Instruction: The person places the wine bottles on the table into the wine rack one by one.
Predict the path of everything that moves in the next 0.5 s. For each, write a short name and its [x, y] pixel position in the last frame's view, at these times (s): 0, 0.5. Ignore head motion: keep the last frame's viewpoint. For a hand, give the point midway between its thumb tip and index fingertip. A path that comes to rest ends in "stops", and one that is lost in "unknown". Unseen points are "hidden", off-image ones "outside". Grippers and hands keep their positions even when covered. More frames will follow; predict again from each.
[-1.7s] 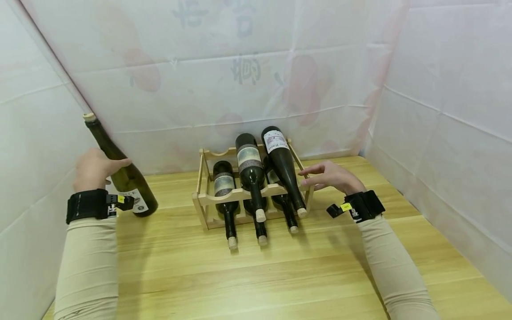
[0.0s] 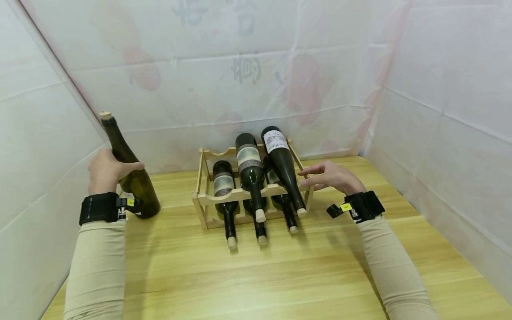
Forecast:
dark green wine bottle with white label: [133, 173] [142, 144]
left hand: [130, 162] [144, 138]

